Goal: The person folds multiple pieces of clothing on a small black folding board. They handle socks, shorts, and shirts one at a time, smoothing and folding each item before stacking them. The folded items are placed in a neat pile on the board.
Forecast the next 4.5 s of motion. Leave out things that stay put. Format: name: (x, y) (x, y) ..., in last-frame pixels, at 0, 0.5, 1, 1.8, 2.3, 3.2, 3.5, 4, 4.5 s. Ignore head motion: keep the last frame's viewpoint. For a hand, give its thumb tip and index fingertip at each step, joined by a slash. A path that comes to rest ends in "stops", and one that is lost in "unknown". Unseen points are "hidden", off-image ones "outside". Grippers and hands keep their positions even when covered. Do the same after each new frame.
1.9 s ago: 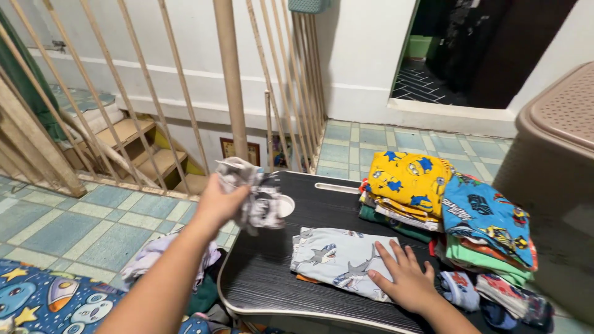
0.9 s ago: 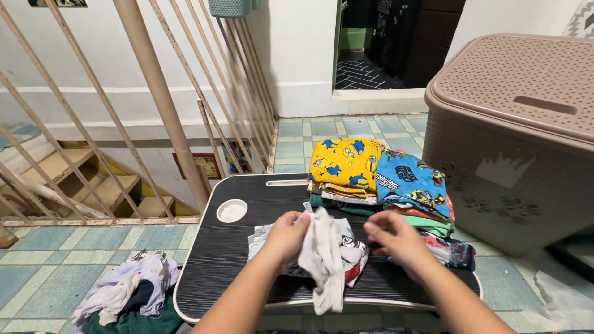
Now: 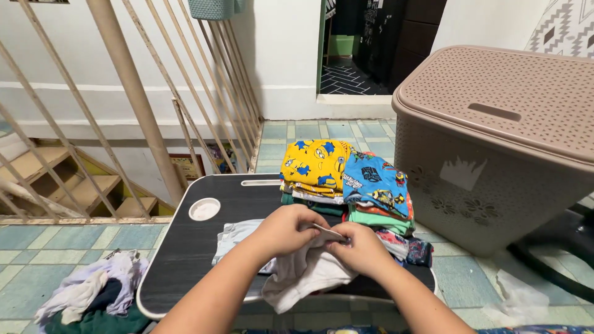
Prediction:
white dinosaur-print tank top: (308, 269) (294, 211) (287, 220) (311, 215) (297, 222) (296, 190) (284, 200) (292, 190) (289, 167)
left hand: (319, 236)/(325, 228) (291, 189)/(289, 189) (277, 199)/(275, 198) (274, 192)/(285, 180) (290, 192)/(283, 184) (226, 181)/(240, 170) (233, 178)/(244, 162) (217, 145)/(233, 130) (216, 137)/(232, 119)
right hand: (329, 249)/(329, 239) (322, 195)/(321, 184) (321, 216)/(315, 206) (365, 220)/(360, 208) (331, 228)/(336, 199) (365, 177)/(369, 170) (351, 163)/(348, 152) (385, 138)/(384, 129) (364, 163)/(371, 154)

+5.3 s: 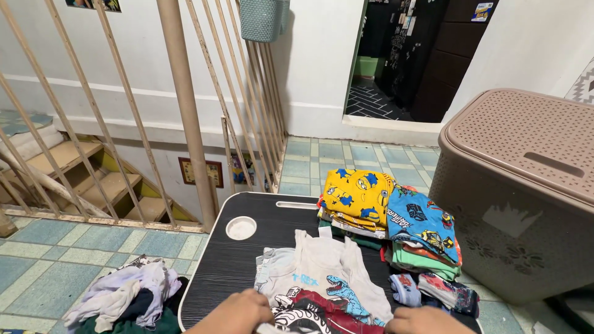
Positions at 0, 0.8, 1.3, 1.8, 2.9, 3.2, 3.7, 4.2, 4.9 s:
white dinosaur-print tank top: (327, 288) (328, 276) (332, 259) (336, 226) (363, 241) (371, 254) (341, 282) (354, 274) (370, 258)
left hand: (261, 329)/(273, 326) (297, 277)/(277, 240) (271, 257)/(282, 244) (279, 177)/(277, 165) (290, 209)/(285, 199) (289, 249)/(295, 234) (286, 321)/(294, 281) (328, 264)/(323, 255) (341, 173)/(335, 171)
right hand: outside/(391, 328) (366, 287)/(378, 250) (396, 273)/(393, 256) (424, 197)/(423, 191) (422, 197)/(419, 186) (425, 196)/(426, 185) (301, 314)/(298, 290) (337, 311)/(342, 275) (384, 221)/(374, 209)

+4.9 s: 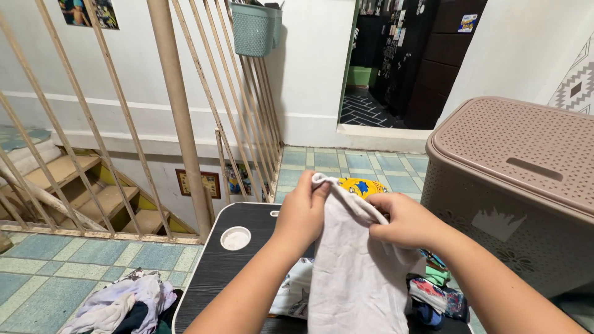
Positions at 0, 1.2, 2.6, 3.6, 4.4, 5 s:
white dinosaur-print tank top: (357, 264) (339, 288) (335, 270) (293, 266) (279, 215) (278, 212)
folded pale blue shark-print garment: (295, 289) (295, 289) (310, 285) (248, 263) (236, 215) (238, 215)
left hand: (328, 182)/(322, 180) (321, 306)/(317, 293) (303, 296)/(298, 270) (269, 282)/(270, 262) (267, 234)/(265, 215) (266, 230)/(266, 211)
right hand: (371, 228)/(361, 216) (376, 328)/(359, 315) (331, 276)/(335, 255) (269, 305)/(271, 276) (264, 245)/(264, 221) (267, 240)/(266, 217)

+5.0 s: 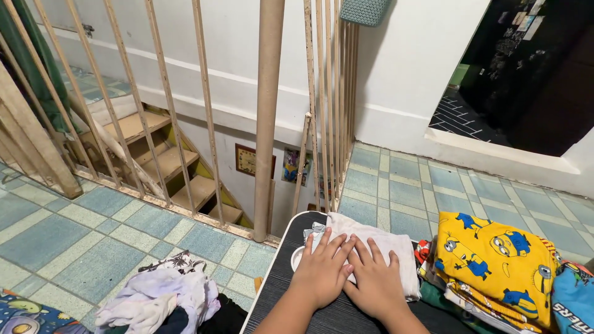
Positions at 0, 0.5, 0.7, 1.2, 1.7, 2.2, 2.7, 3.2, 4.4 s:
black shorts with white trim: (227, 317) (227, 317) (227, 317) (227, 317) (227, 317) (227, 317) (234, 332) outside outside
lavender garment: (165, 292) (165, 292) (165, 292) (165, 292) (161, 281) (175, 285) (175, 285) (153, 269) outside
small off-white garment: (144, 315) (144, 315) (144, 315) (144, 315) (140, 301) (168, 312) stops
navy garment: (174, 321) (174, 321) (174, 321) (190, 298) (203, 280) (223, 309) (223, 309) (188, 266) outside
left hand: (350, 266)/(351, 238) (355, 275)/(354, 247) (340, 269)/(340, 243) outside/(196, 297) (201, 295)/(201, 265) outside outside (174, 319)/(194, 308) (392, 316)/(424, 264)
right hand: (346, 276)/(347, 242) (352, 279)/(351, 242) (344, 292)/(349, 247) (336, 313)/(332, 278) (336, 312)/(332, 277) (336, 312)/(332, 278) (336, 312)/(332, 277) (335, 313)/(331, 277) outside/(583, 298)

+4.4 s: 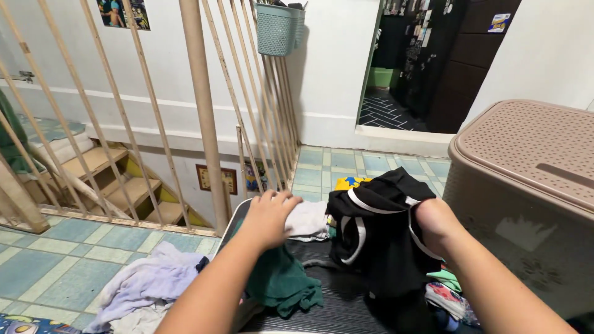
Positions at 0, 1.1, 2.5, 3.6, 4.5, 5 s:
black shorts with white trim: (385, 237) (370, 241) (404, 231) (375, 220) (384, 215) (382, 242)
dark green garment: (278, 276) (306, 297) stops
left hand: (295, 232)/(307, 196) (392, 165)/(392, 150) (342, 217)/(335, 214) (322, 160)/(319, 159) (288, 164)/(298, 165) (335, 212)/(332, 216)
right hand: (402, 184)/(383, 192) (404, 179)/(393, 165) (518, 101)/(506, 106) (462, 177)/(456, 177) (453, 194)/(450, 189) (481, 210)/(473, 192)

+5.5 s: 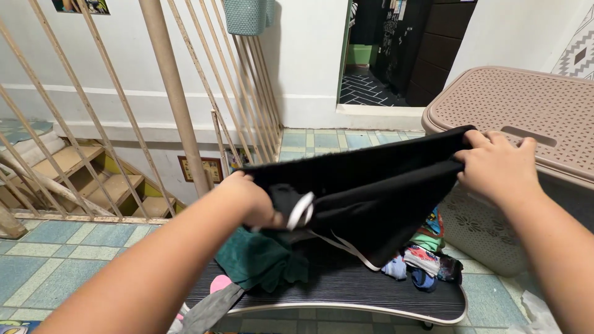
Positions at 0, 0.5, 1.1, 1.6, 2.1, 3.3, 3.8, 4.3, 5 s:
black shorts with white trim: (362, 199) (359, 178) (350, 178) (350, 179) (345, 191) (356, 197) (341, 244) (336, 262) (321, 248)
left hand: (276, 220)/(251, 193) (276, 153)/(267, 136) (244, 106)/(254, 102) (266, 102)/(243, 105) (299, 107)/(294, 91) (333, 125)/(325, 111) (316, 265)/(313, 241) (307, 247)/(305, 225) (287, 284)/(307, 257)
right hand: (466, 176)/(460, 160) (461, 138)/(483, 119) (476, 111)/(492, 106) (468, 113)/(490, 105) (427, 114)/(432, 116) (408, 116)/(403, 92) (403, 256)/(391, 239) (379, 251)/(370, 237) (351, 309)/(330, 262)

